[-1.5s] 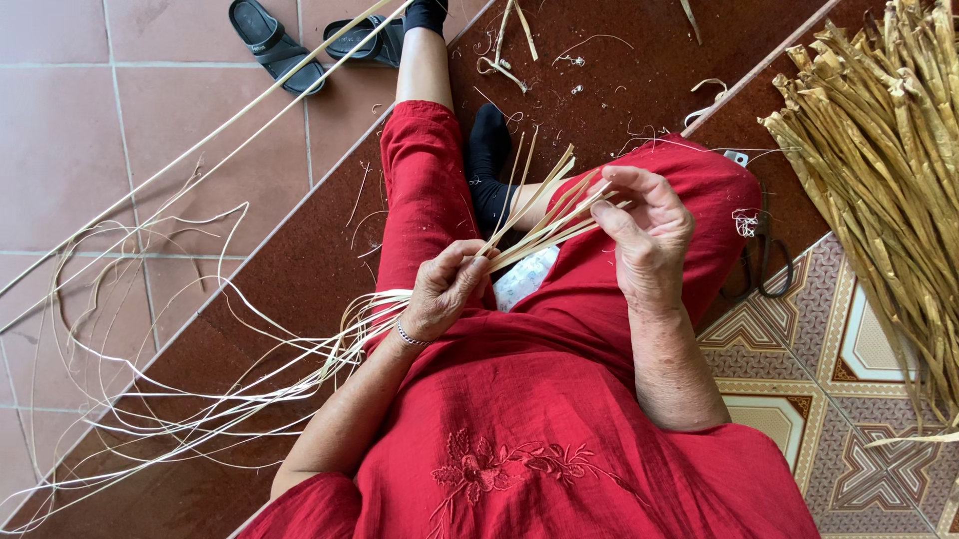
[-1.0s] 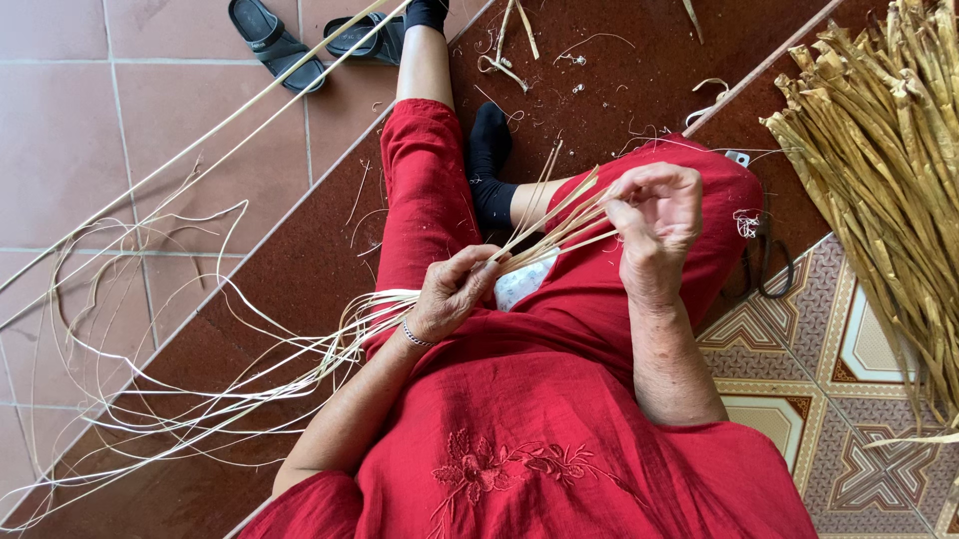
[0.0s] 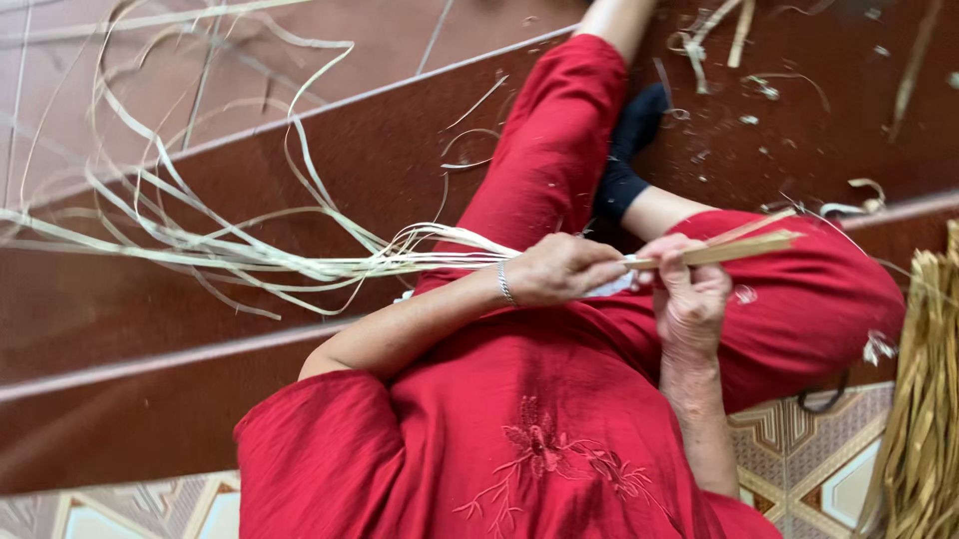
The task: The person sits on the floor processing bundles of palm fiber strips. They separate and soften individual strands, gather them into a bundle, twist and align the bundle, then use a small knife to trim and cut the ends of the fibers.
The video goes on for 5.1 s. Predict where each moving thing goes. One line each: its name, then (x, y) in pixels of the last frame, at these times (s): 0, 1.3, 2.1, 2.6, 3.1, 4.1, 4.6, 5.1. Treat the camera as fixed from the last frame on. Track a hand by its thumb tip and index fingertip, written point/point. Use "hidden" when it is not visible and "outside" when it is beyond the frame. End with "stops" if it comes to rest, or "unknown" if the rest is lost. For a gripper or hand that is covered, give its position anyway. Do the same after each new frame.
bundle of thin pale fiber strips: (375, 264) (410, 238) (453, 249) (392, 232) (403, 235) (408, 238) (408, 233) (415, 227)
short thin tying strip: hidden (478, 106) (582, 182) (582, 199) (619, 161) (589, 219) (599, 236) (591, 210)
left hand: (620, 276)/(623, 271) (463, 150)/(460, 148) (538, 159)/(542, 158) (558, 176)/(552, 148) (582, 236)/(594, 230) (584, 213)/(586, 209) (588, 248)/(588, 244) (590, 258)/(597, 246)
right hand: (673, 254)/(652, 259) (627, 234)/(613, 237) (604, 244)/(596, 240) (615, 232)/(602, 234) (622, 240)/(616, 217) (598, 261)/(600, 248) (611, 221)/(615, 217) (606, 227)/(608, 211)

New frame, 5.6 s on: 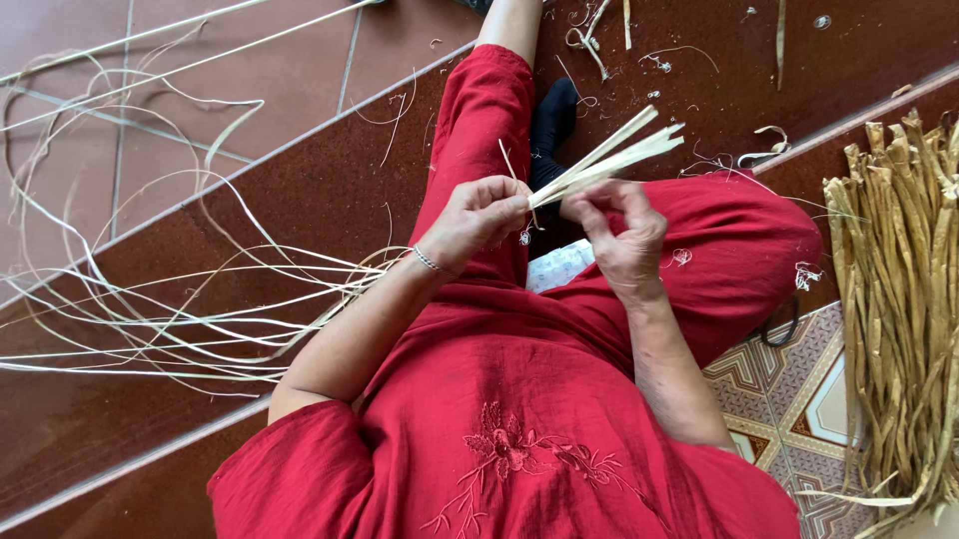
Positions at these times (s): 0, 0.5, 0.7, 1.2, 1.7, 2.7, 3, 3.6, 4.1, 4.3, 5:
bundle of thin pale fiber strips: (357, 287) (352, 288) (352, 287) (352, 286) (361, 285) (342, 283) (413, 292) (414, 285) (407, 298) (410, 292) (400, 299)
short thin tying strip: (517, 183) (538, 224) (538, 223) (537, 219) (538, 214) (547, 209) (544, 195) (549, 189) (548, 206) (542, 197) (541, 195)
left hand: (523, 201)/(528, 205) (525, 205)/(526, 211) (527, 209)/(527, 214) (523, 204)/(527, 209) (532, 222)/(534, 211) (550, 203)/(559, 170) (537, 206)/(548, 181) (526, 202)/(541, 188) (542, 199)/(540, 198) (525, 186)/(533, 176) (521, 176)/(526, 166)
right hand: (582, 199)/(594, 189) (536, 233)/(539, 205) (551, 234)/(544, 205) (549, 229)/(540, 206) (545, 212)/(545, 201) (554, 200)/(563, 187) (555, 197)/(563, 188) (559, 193)/(570, 179) (555, 194)/(564, 185) stops

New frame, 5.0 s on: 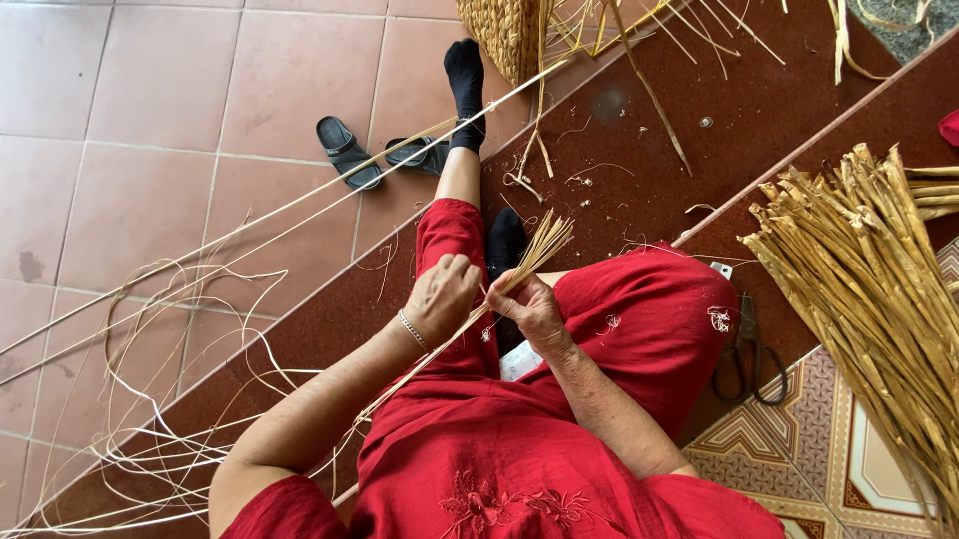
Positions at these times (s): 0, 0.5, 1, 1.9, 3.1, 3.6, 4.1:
bundle of thin pale fiber strips: (375, 404) (379, 399) (372, 407) (378, 408) (412, 348) (401, 320) (465, 311)
left hand: (467, 288)/(469, 280) (484, 307)/(480, 313) (459, 299)/(461, 292) (470, 323)/(454, 326) (408, 362)/(397, 359) (392, 330)/(390, 327) (454, 318)/(452, 301)
right hand: (492, 295)/(496, 287) (491, 299)/(493, 290) (490, 300)/(486, 295) (484, 311)/(482, 302) (614, 231)/(613, 219) (617, 221)/(589, 196) (551, 230)/(530, 241)

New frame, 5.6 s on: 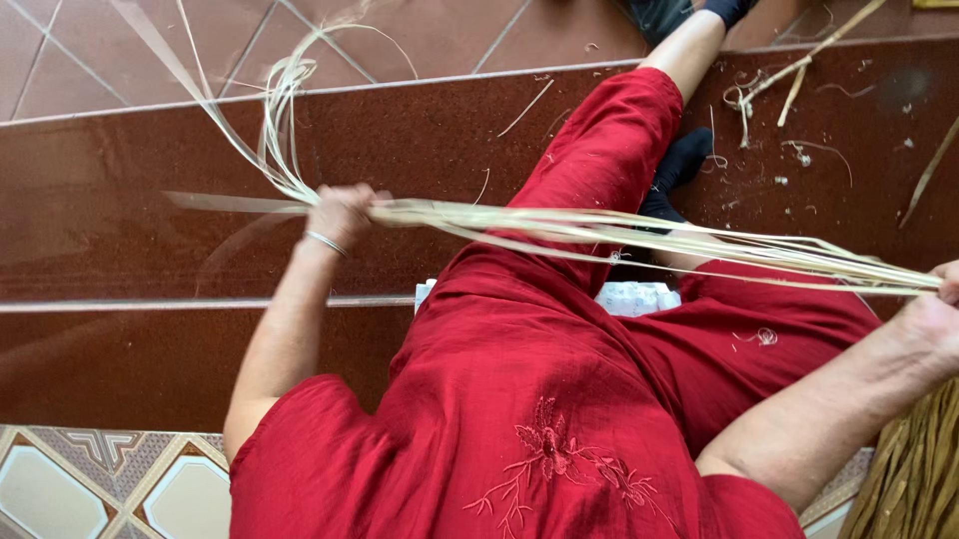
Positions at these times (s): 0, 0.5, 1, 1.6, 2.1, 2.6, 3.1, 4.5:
bundle of thin pale fiber strips: (524, 225) (509, 174) (565, 207) (391, 194) (292, 217) (210, 236) (142, 251) (166, 209)
short thin tying strip: hidden hidden (881, 134) (466, 142) hidden hidden hidden hidden
left hand: (382, 193)/(375, 203) (151, 99)/(128, 105) (368, 161)/(358, 103) (502, 102)/(510, 93) unknown
right hand: outside outside (805, 176)/(783, 172) (716, 187)/(702, 178) (709, 189)/(702, 186) (700, 175)/(695, 173) (696, 178)/(696, 176) (720, 161)/(725, 155)

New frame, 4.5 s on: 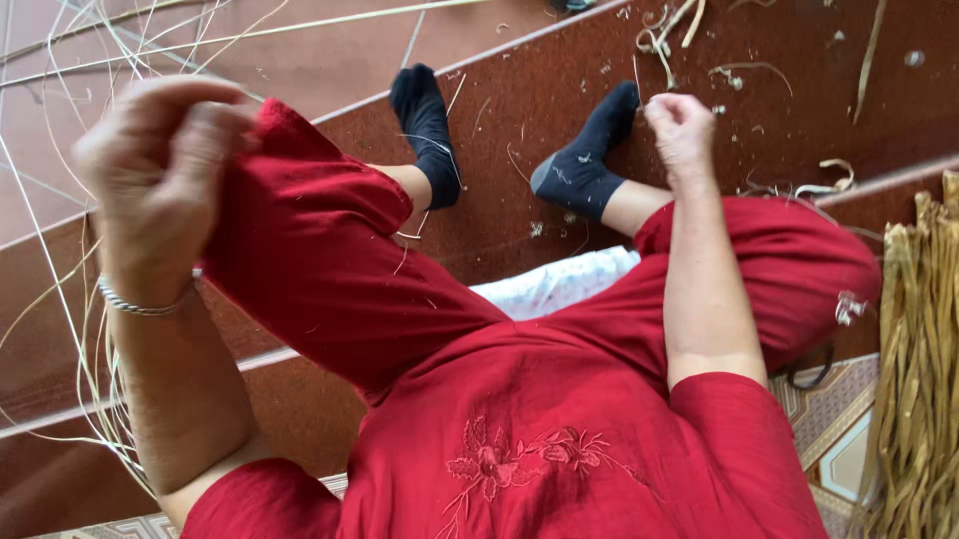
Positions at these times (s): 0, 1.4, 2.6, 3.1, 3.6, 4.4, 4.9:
long wide pale strip: (300, 25) outside outside outside outside (707, 91) (650, 123)
long narrow pale strip: (135, 12) outside outside outside outside (810, 77) (834, 129)
left hand: (220, 104)/(233, 95) (486, 95)/(469, 58) outside outside (820, 84)/(876, 31) (736, 171)/(743, 162) (700, 197)/(704, 190)
right hand: (647, 97)/(650, 90) outside outside (939, 140)/(943, 137) (925, 252)/(921, 250) (906, 330)/(939, 338) (862, 323)/(840, 306)

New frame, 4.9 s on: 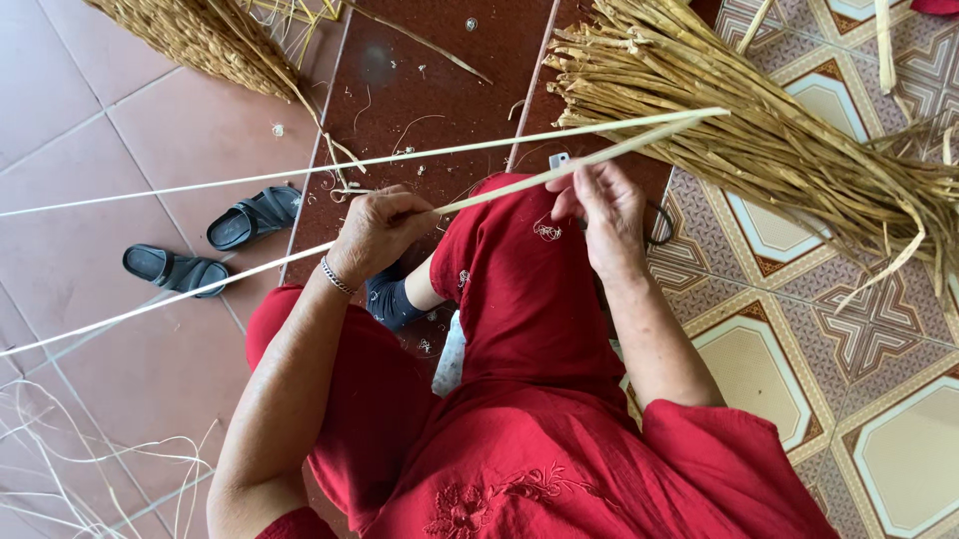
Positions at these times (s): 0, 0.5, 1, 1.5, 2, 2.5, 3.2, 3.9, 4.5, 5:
long wide pale strip: (322, 249) (417, 219) (386, 196) (389, 183) (356, 230) (205, 330) (168, 325) (169, 320) (171, 323) (174, 327)
knife with wooden handle: (560, 165) (560, 165) (574, 210) (642, 204) (802, 173) (450, 210) (302, 294) (305, 301) (286, 304) (289, 309)
left hand: (433, 221)/(431, 214) (405, 224)/(404, 220) (379, 207)/(379, 197) (381, 197)/(376, 187) (355, 233)/(352, 224) (460, 214)/(461, 193) (438, 233)/(440, 226) (443, 247)/(444, 239) (443, 252)/(441, 252) (444, 257)/(439, 257)
right hand: (583, 170)/(568, 174) (662, 149)/(642, 154) (577, 230)/(591, 209) (652, 204)/(653, 183) (709, 136)/(704, 141) (482, 202)/(475, 192) (510, 235)/(452, 204) (520, 259)/(457, 233) (512, 270)/(452, 239) (513, 275)/(454, 244)

